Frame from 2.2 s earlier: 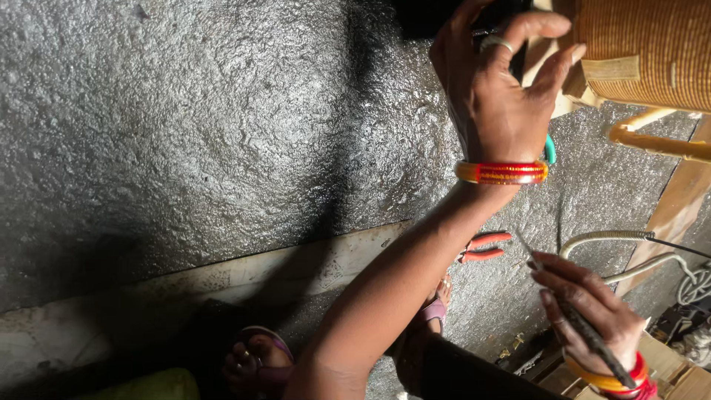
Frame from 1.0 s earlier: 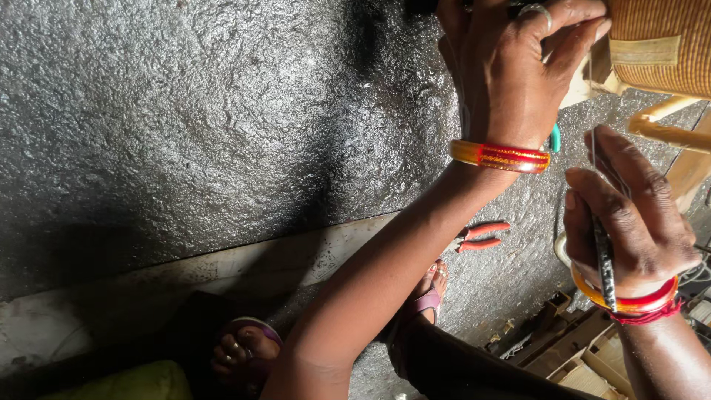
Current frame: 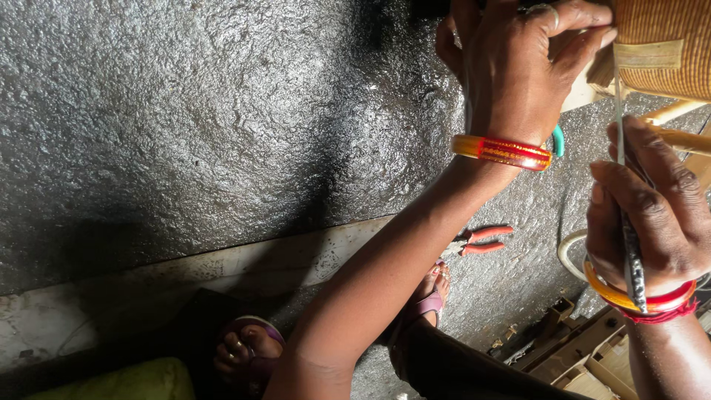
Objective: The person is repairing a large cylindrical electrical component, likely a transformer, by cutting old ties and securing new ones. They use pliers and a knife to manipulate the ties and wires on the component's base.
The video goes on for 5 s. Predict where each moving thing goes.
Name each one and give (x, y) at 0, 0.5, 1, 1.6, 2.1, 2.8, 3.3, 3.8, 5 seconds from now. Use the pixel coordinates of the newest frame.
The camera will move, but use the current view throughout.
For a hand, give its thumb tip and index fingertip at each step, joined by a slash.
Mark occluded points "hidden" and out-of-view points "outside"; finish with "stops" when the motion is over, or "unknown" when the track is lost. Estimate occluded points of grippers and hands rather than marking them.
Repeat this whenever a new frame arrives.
knife with dark wrapped handle: (622, 164) (613, 159) (608, 158) (698, 128) outside outside outside (681, 238) (701, 248)
left hand: (610, 33)/(595, 26) (617, 27)/(600, 21) (609, 42)/(612, 12) (603, 41)/(616, 20) (597, 59)/(617, 34) (579, 71)/(602, 54) (627, 49)/(618, 33) (595, 60)/(597, 43) (582, 31)/(584, 16)
right hand: (603, 165)/(603, 159) (597, 165)/(591, 156) (599, 166)/(584, 145) outside/(681, 154) outside/(704, 158) outside/(708, 175) outside/(701, 199) (653, 222)/(671, 200) (681, 259)/(707, 230)

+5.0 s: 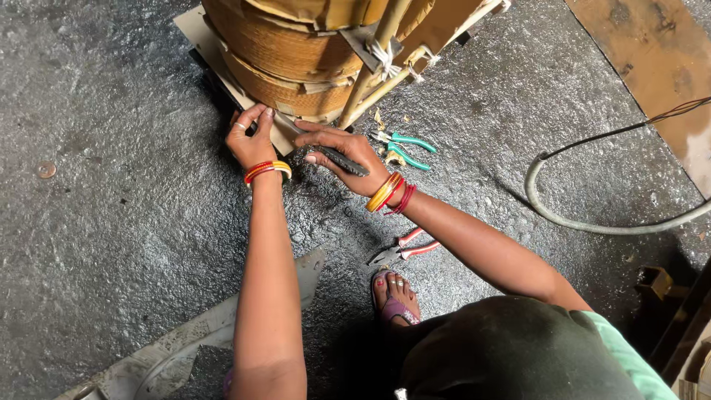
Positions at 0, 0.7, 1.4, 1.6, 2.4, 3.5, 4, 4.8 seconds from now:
knife with dark wrapped handle: (313, 150) (312, 149) (311, 151) (318, 159) (376, 149) (375, 141) (366, 122) (325, 96)
left hand: (271, 110)/(266, 107) (271, 110)/(266, 106) (274, 107)/(269, 103) (270, 108)/(263, 103) (279, 118)/(277, 117) (303, 112)/(307, 121) (305, 112)/(310, 121) (283, 113)/(274, 110)
right hand: (306, 160)/(297, 145) (313, 161)/(304, 144) (322, 168)/(312, 152) (324, 175)/(313, 158) (337, 155)/(333, 142) (319, 153)/(316, 141) (310, 140)/(310, 128) (286, 118)/(289, 113)

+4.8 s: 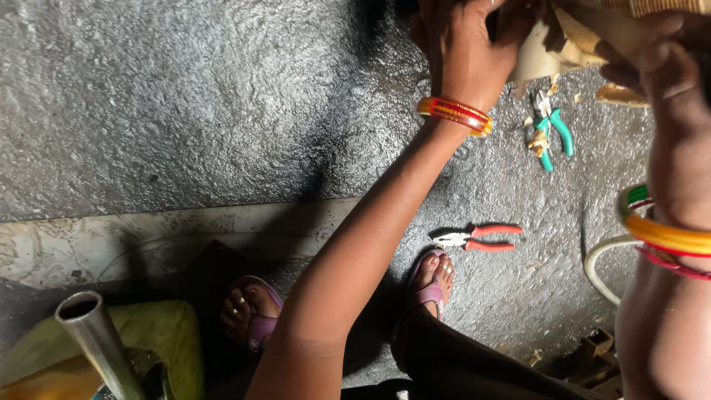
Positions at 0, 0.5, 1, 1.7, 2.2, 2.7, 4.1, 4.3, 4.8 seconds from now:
knife with dark wrapped handle: (639, 42) (622, 102) (667, 44) (564, 210) (487, 180) (457, 168) stops
teal-handled cutting pliers: (550, 126) (550, 126) (550, 126) (550, 126) (550, 126) (537, 125) (476, 45) (479, 39) (487, 35)
left hand: (529, 9)/outside (538, 5)/outside (535, 5)/outside outside outside outside outside stops
right hand: (666, 70)/(627, 48) (612, 101)/(617, 78) (668, 38)/(648, 13) (534, 193)/(544, 185) (498, 193)/(488, 170) (532, 153)/(559, 122) (464, 69)/(441, 74) (464, 67)/(443, 70) (471, 62)/(452, 63)

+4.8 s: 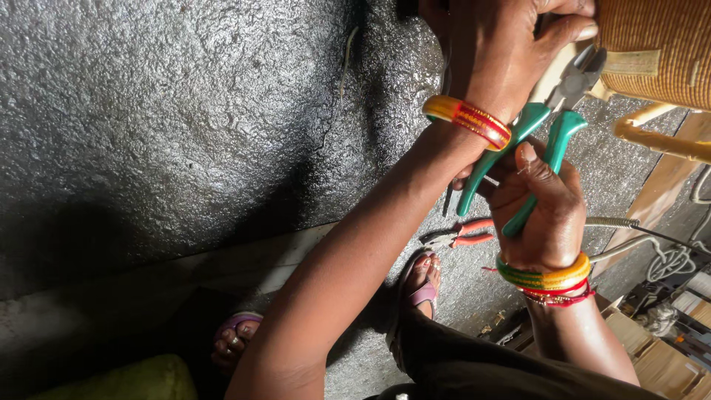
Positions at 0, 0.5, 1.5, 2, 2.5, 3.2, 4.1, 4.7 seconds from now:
teal-handled cutting pliers: (547, 122) (544, 121) (527, 136) (570, 167) (565, 177) (533, 269) (493, 259) (498, 255)
left hand: (592, 24)/(582, 10) (588, 26)/(580, 4) (575, 51)/(556, 33) (546, 239)/(505, 110) (539, 272)/(519, 129) (589, 79)/(581, 74) (583, 77)/(585, 71) (598, 101)/(614, 86)
right hand: (530, 149)/(504, 140) (529, 145)/(492, 138) (516, 155)/(478, 137) (547, 158)/(500, 147) (547, 162)/(501, 156) (494, 248)/(475, 255) (468, 255)/(474, 254) (471, 251)/(477, 247)

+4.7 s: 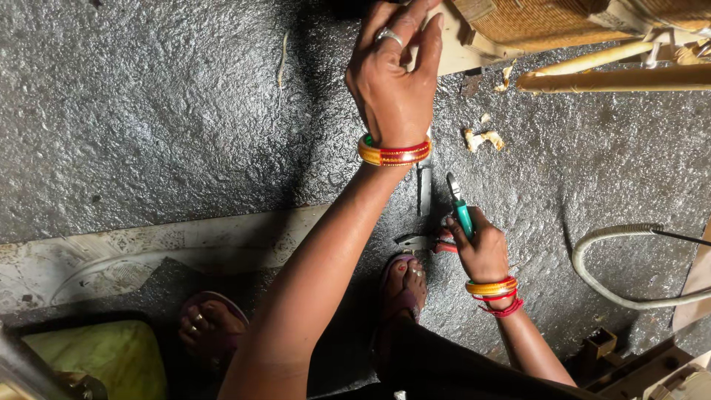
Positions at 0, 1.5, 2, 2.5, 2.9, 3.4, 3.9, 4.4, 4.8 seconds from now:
teal-handled cutting pliers: (462, 213) (454, 191) stops
short white insulation sleeve: hidden hidden hidden (439, 305) (406, 282) (403, 271) stops
left hand: (438, 17)/outside (384, 39)/(376, 53) (407, 51)/(399, 50) unknown

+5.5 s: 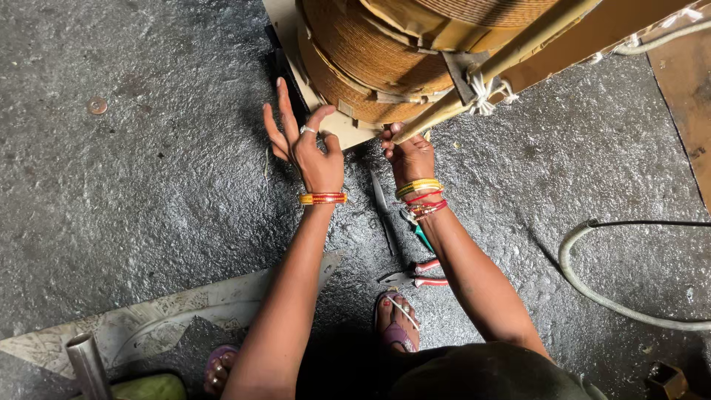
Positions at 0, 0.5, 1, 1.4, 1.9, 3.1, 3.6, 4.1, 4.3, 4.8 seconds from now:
thin tie wire: hidden hidden hidden hidden hidden hidden (431, 120) (426, 148) (427, 142) (459, 134)
left hand: (325, 143)/(337, 117) (322, 137)/(336, 118) (335, 137)/(347, 116) (380, 154)/(397, 126) (392, 134)/(393, 124) (392, 119)/(390, 120) (410, 123)/(407, 120) (421, 143)/(422, 153) (418, 133)/(419, 146) (462, 136)/(460, 145)
right hand: (396, 128)/(393, 127) (395, 135)/(391, 132) (392, 134)/(387, 132) (396, 136)/(387, 134) (401, 133)/(392, 129) (449, 144)/(449, 126) (447, 127)/(450, 120) (446, 156)/(454, 145) (459, 163)/(459, 141) (482, 148)/(477, 135)

